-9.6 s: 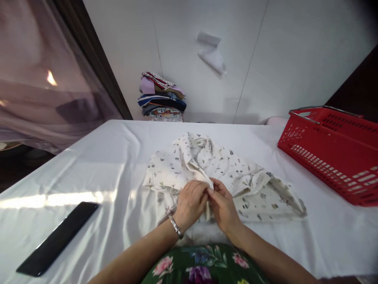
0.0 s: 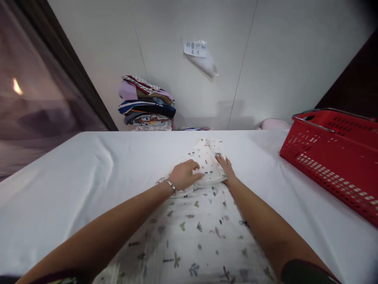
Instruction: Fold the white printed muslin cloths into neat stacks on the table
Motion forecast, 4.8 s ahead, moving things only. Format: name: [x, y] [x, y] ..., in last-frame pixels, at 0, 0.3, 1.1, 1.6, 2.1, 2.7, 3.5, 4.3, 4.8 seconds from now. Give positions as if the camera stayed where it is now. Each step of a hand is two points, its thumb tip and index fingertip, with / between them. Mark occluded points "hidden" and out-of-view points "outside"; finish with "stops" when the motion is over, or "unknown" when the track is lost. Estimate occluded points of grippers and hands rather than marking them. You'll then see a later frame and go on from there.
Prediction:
white printed muslin cloth: [195, 213] [203, 211] [183, 200] [183, 200] [187, 193] [188, 193] [187, 195] [186, 197] [182, 201]
left hand: [203, 174]/[199, 171] [216, 178]/[214, 175] [162, 164]/[156, 156] [161, 165]/[155, 158] [161, 164]/[155, 157] [161, 163]/[156, 157] [162, 164]/[156, 157] [158, 161]/[153, 157] unknown
right hand: [214, 173]/[213, 159] [213, 171]/[213, 160] [211, 168]/[212, 161] [205, 161]/[209, 153] [224, 148]/[226, 150] [231, 150]/[231, 152] [233, 159]/[234, 161] [233, 172]/[238, 176] [247, 193]/[249, 195]

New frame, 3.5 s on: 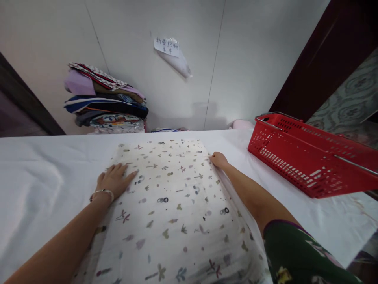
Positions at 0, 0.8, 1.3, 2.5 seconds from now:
white printed muslin cloth: [167, 201] [166, 204] [162, 209] [159, 215]
right hand: [211, 158]/[212, 160] [212, 171]/[216, 173] [226, 188]/[227, 189] [218, 174]/[220, 174]

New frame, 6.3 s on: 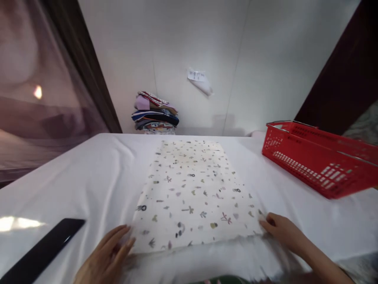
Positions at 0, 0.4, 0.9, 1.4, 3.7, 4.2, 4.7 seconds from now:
white printed muslin cloth: [194, 181] [194, 182] [194, 182] [192, 187] [192, 187] [189, 166] [189, 168]
left hand: [134, 239]/[132, 230] [136, 237]/[129, 229] [129, 240]/[126, 226] [124, 244]/[126, 231] unknown
right hand: [262, 221]/[270, 229] [261, 220]/[267, 224] [259, 223]/[271, 228] [267, 224]/[265, 207] [262, 194]/[258, 189] [222, 144]/[224, 147] [216, 142]/[218, 144]

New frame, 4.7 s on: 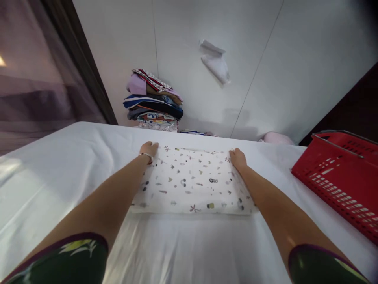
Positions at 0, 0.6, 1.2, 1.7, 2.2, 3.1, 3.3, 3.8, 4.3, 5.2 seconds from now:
white printed muslin cloth: [192, 180] [194, 176] [194, 174] [193, 172] [199, 177] [208, 249] [208, 249] [208, 249] [205, 246] [223, 226]
right hand: [232, 150]/[233, 152] [231, 150]/[233, 150] [220, 163]/[222, 157] [246, 178]/[247, 173] [253, 191]/[254, 189] [248, 207]/[247, 190] [246, 204]/[246, 189] [232, 191]/[230, 178] [243, 188]/[233, 178] [283, 153]/[280, 147]

